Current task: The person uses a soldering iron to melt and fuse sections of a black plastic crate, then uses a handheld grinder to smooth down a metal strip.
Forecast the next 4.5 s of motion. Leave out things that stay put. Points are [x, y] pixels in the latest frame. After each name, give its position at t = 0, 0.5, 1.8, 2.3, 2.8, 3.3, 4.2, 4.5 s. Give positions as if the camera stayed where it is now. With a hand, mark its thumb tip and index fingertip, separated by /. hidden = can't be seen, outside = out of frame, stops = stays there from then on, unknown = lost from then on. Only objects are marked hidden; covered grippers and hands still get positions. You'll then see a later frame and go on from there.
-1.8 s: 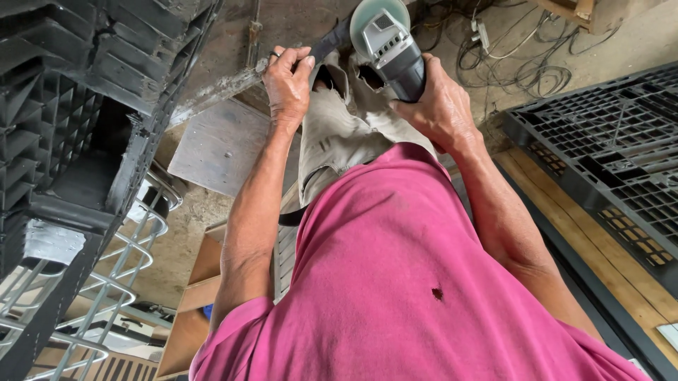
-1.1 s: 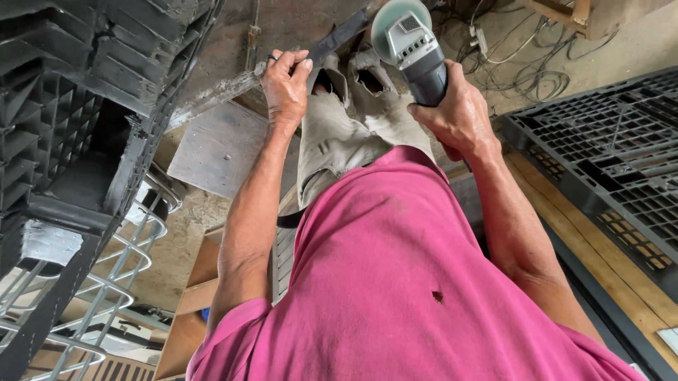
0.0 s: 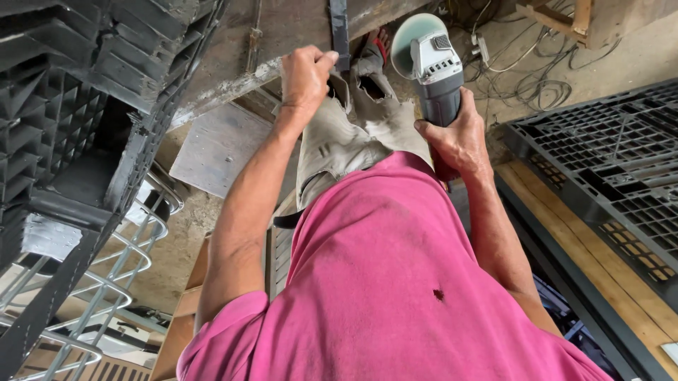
red and grey angle grinder: [440, 85] [447, 87] [403, 65] [402, 65] [415, 65] [398, 55] [375, 66] [374, 69]
long dark strip: [339, 19] hidden [343, 36] [341, 35] [339, 37] [335, 40] [323, 55] [321, 57]
right hand: [420, 124]/[454, 88] [424, 126]/[458, 92] [397, 108]/[425, 59] [397, 109]/[423, 61] [406, 111]/[435, 64] [398, 100]/[423, 49] [383, 108]/[403, 52] [385, 110]/[408, 55]

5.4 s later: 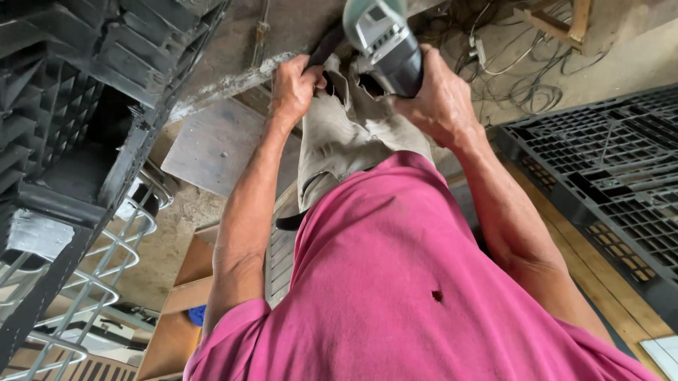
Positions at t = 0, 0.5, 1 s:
red and grey angle grinder: [396, 55] [402, 61] [256, 6]
long dark strip: [333, 38] [268, 66] outside
left hand: [316, 65]/[318, 74] [265, 101]/[268, 104] outside
right hand: [395, 95]/[422, 41] [395, 110]/[421, 53] [284, 74]/outside

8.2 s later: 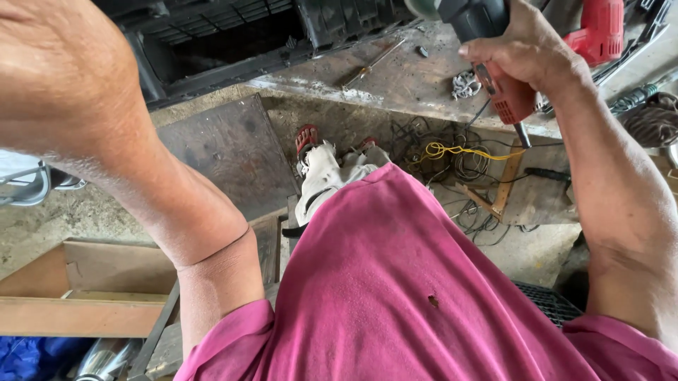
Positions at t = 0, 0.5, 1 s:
red and grey angle grinder: [482, 23] [464, 21] [432, 23]
right hand: [461, 57]/[475, 18] [450, 56]/[475, 11] [424, 61]/[443, 14]

